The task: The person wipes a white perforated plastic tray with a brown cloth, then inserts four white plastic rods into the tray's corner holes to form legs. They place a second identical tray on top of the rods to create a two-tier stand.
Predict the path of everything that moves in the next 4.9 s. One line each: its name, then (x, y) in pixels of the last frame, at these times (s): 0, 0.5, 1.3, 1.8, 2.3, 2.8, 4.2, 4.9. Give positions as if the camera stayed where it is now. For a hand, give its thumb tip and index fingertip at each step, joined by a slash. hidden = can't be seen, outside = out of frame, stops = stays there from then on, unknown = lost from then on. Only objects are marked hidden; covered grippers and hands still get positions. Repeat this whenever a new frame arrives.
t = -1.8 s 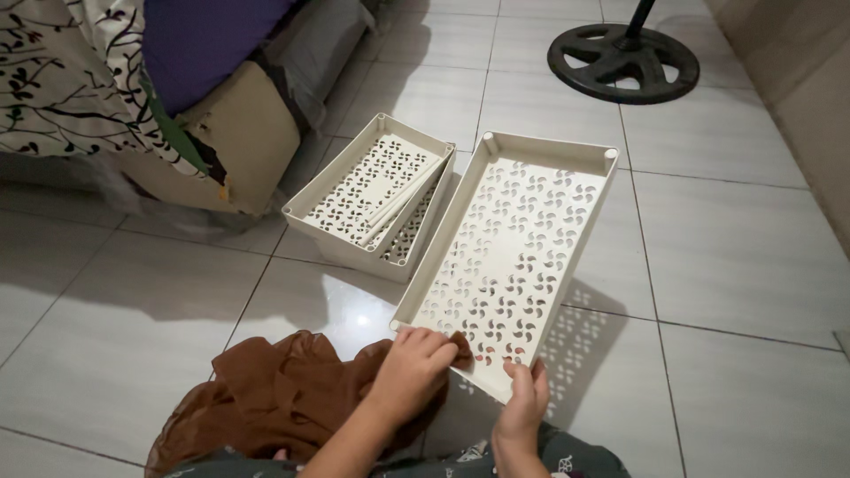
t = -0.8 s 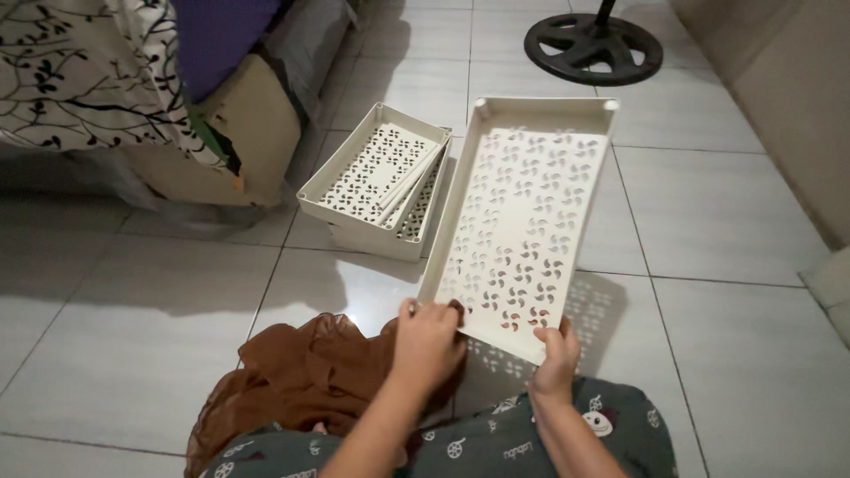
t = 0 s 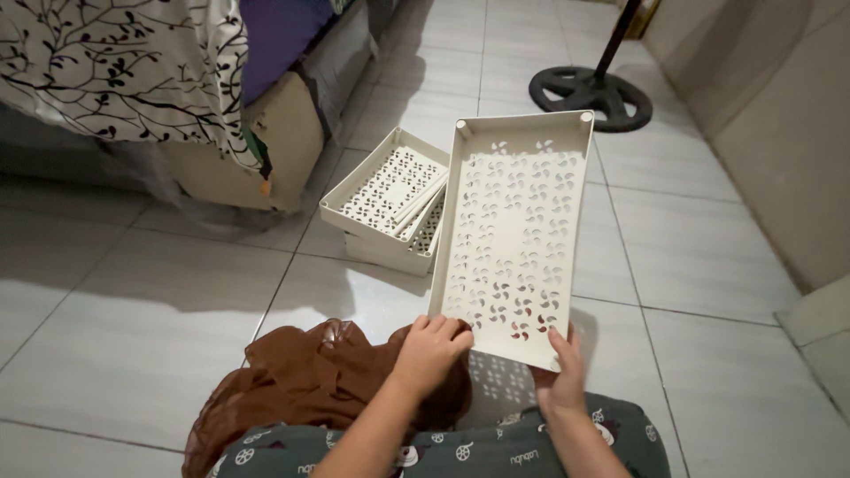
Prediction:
white perforated plastic tray: (514, 239) (508, 237) (483, 248) (458, 259) (466, 248) (469, 252) (459, 273) (454, 276)
left hand: (457, 347)/(463, 342) (483, 356)/(489, 349) (453, 341)/(451, 328) (426, 324)/(423, 302) (448, 348)/(447, 334) (455, 361)/(450, 341) (453, 343)/(458, 339) (392, 317)/(396, 318)
right hand: (554, 334)/(551, 317) (519, 342)/(505, 335) (509, 353)/(507, 338) (509, 357)/(504, 346) (516, 357)/(512, 342) (523, 353)/(515, 346) (544, 334)/(531, 323) (526, 354)/(508, 349)

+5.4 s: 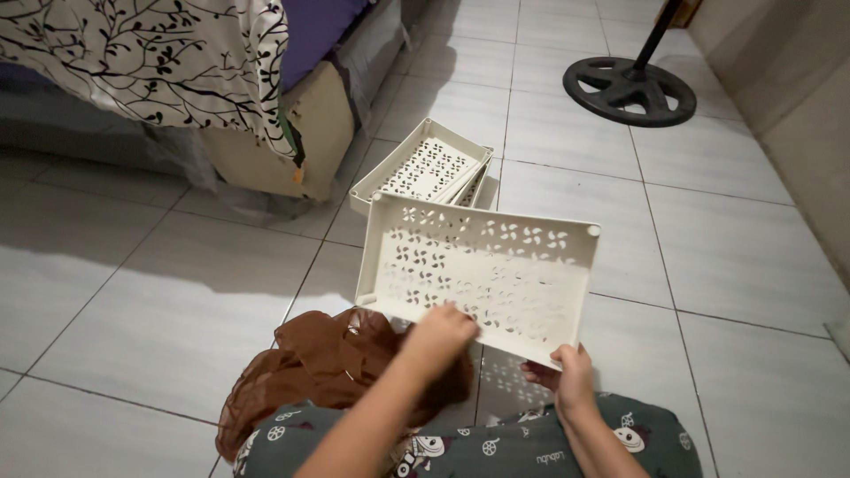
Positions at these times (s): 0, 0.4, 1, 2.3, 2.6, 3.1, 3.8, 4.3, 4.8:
white perforated plastic tray: (477, 274) (484, 274) (572, 287) (572, 293) (580, 287) (591, 288) (593, 292) (575, 289) (592, 288)
brown cloth: (340, 366) (323, 375) (352, 364) (355, 363) (354, 362) (350, 364) (353, 364) (351, 365) (376, 354)
left hand: (465, 336)/(468, 334) (401, 307)/(401, 309) (488, 358)/(488, 354) (479, 331)/(484, 320) (494, 363)/(472, 353) (491, 365)/(486, 359) (484, 363)/(496, 361) (494, 381)/(495, 384) (366, 279)/(379, 266)
right hand: (558, 352)/(547, 337) (561, 353)/(545, 341) (548, 340)/(533, 342) (591, 347)/(586, 333) (598, 350)/(598, 330) (601, 347)/(599, 335) (604, 352)/(601, 337) (596, 350)/(595, 335) (607, 344)/(591, 320)

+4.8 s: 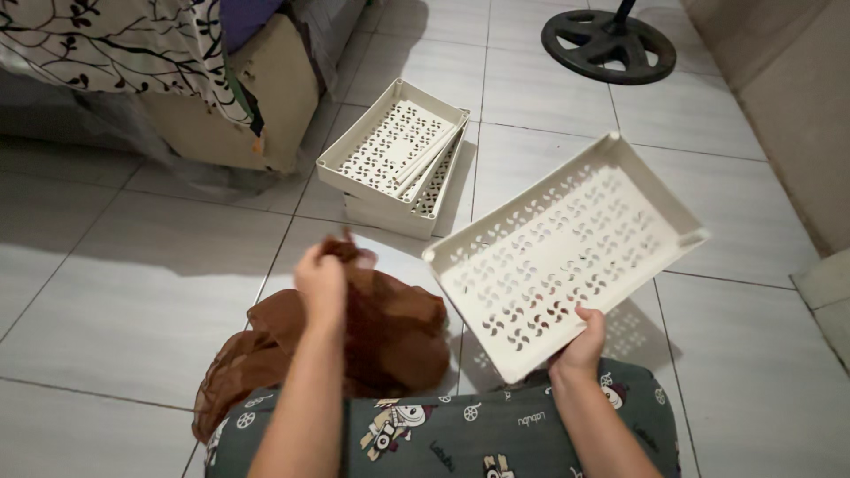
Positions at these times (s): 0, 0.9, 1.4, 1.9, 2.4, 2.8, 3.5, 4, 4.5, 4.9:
white perforated plastic tray: (564, 254) (505, 249) (529, 246) (531, 250) (545, 253) (507, 254) (509, 258) (512, 256) (519, 255) (533, 259)
brown cloth: (348, 332) (314, 349) (313, 348) (328, 334) (353, 349) (333, 345) stops
left hand: (332, 256)/(346, 241) (395, 254)/(396, 254) (365, 257)/(371, 256) (352, 235)/(339, 235) (464, 286)/(463, 281) (457, 276)/(418, 251) (435, 279)/(422, 244) (430, 280)/(425, 252) (491, 314)/(494, 285) (469, 307)/(466, 281)
right hand: (580, 308)/(564, 285) (527, 305)/(502, 310) (532, 306)/(508, 306) (529, 306)/(501, 307) (528, 307)/(503, 308) (511, 317)/(488, 317) (509, 323)/(487, 320) (513, 320)/(489, 317) (518, 316)/(497, 313) (521, 317)/(499, 311)

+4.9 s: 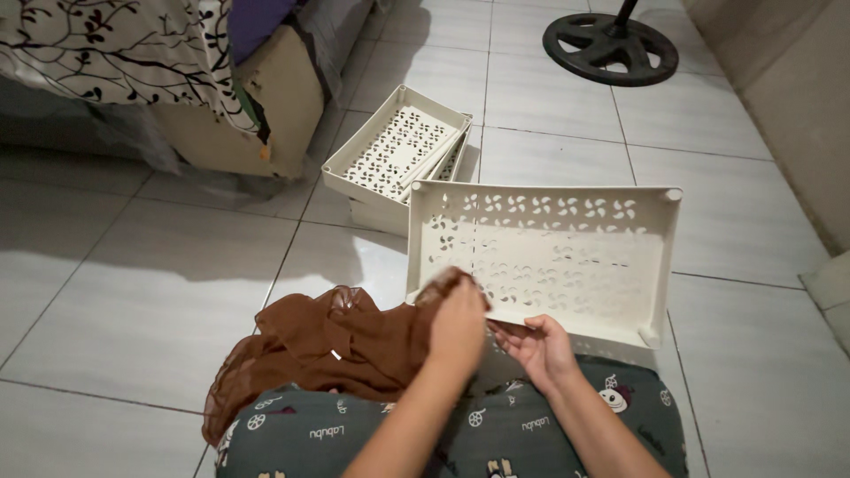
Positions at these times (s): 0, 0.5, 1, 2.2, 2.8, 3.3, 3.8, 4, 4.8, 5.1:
white perforated plastic tray: (539, 260) (550, 259) (506, 259) (481, 257) (476, 261) (460, 270) (454, 279) (435, 290) (427, 285) (437, 280)
brown cloth: (339, 345) (337, 347) (333, 349) (341, 346) (339, 347) (328, 352) (320, 354) (307, 355) stops
left hand: (476, 310)/(473, 284) (469, 305)/(469, 297) (455, 302)/(478, 281) (479, 260)/(454, 231) (466, 253)/(459, 224) (490, 263)/(504, 236) (511, 283)/(534, 263) (501, 257)/(516, 229) (522, 296)/(550, 275) (502, 330)/(529, 310)
right hand: (529, 319)/(507, 313) (536, 317)/(509, 310) (517, 323)/(495, 322) (503, 330)/(487, 338) (499, 332)/(483, 338) (502, 336)/(489, 343) (498, 338)/(482, 343) (491, 343)/(481, 353) (488, 340)/(478, 352) (494, 338)/(480, 343)

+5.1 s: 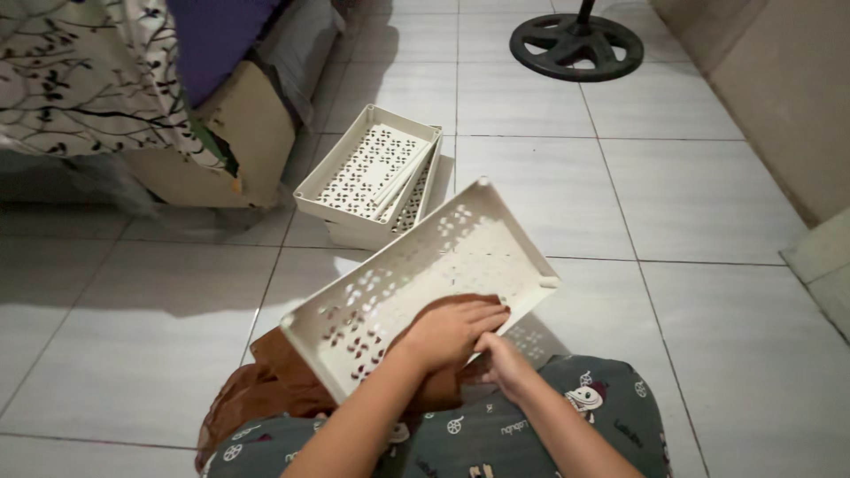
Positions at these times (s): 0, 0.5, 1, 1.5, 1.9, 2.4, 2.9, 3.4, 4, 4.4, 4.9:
white perforated plastic tray: (418, 292) (502, 257) (513, 254) (510, 278) (527, 275) (512, 260) (510, 267) (506, 271) (496, 271) (485, 269) (483, 272)
brown cloth: (292, 385) (319, 369) (303, 372) (299, 381) (312, 361) (355, 360) (361, 360) (356, 360) (352, 359) (377, 352) (366, 353)
left hand: (480, 336)/(505, 314) (449, 339)/(457, 329) (431, 307)/(434, 309) (389, 284)/(390, 296) (306, 271)/(322, 279) (547, 284)/(538, 250) (506, 275)/(496, 240) (470, 255)/(459, 227) (479, 229)/(474, 200) (561, 277)/(571, 251) (535, 291)/(547, 261)
right hand: (480, 344)/(467, 350) (519, 316)/(498, 318) (579, 299)/(543, 297) (590, 277)/(554, 256) (605, 283)/(573, 260) (563, 283)/(555, 264) (581, 282)/(548, 260) (575, 279)/(541, 260) (570, 282)/(532, 262) (568, 280)/(540, 262) (567, 285)/(529, 270)

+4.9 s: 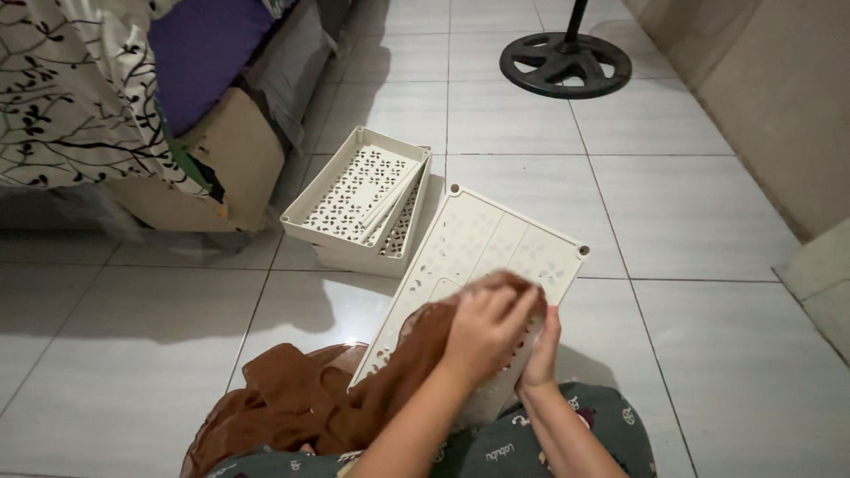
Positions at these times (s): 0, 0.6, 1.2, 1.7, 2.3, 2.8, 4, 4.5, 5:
white perforated plastic tray: (470, 297) (483, 304) (505, 298) (678, 282) (650, 306) (623, 295) (655, 282) stops
brown cloth: (345, 392) (323, 401) (300, 407) (266, 397) (239, 358) stops
white perforated plastic tray with rods: (357, 190) (357, 190) (357, 190) (357, 190) (357, 190) (345, 184) (393, 183) (558, 268) (659, 303)
left hand: (519, 319)/(531, 289) (471, 333)/(479, 313) (432, 362)/(415, 321) (266, 422)/(266, 397) (320, 277)/(295, 293) (344, 235)/(336, 256) (371, 278)/(364, 262) (481, 307)/(476, 297) (393, 275)/(381, 247)
right hand: (555, 309)/(517, 293) (569, 312)/(532, 291) (568, 314)/(550, 310) (671, 305)/(692, 313) (612, 363)/(617, 353) (600, 372)/(600, 353) (518, 316)/(518, 311) (594, 317)/(581, 320) (645, 336)/(637, 333)

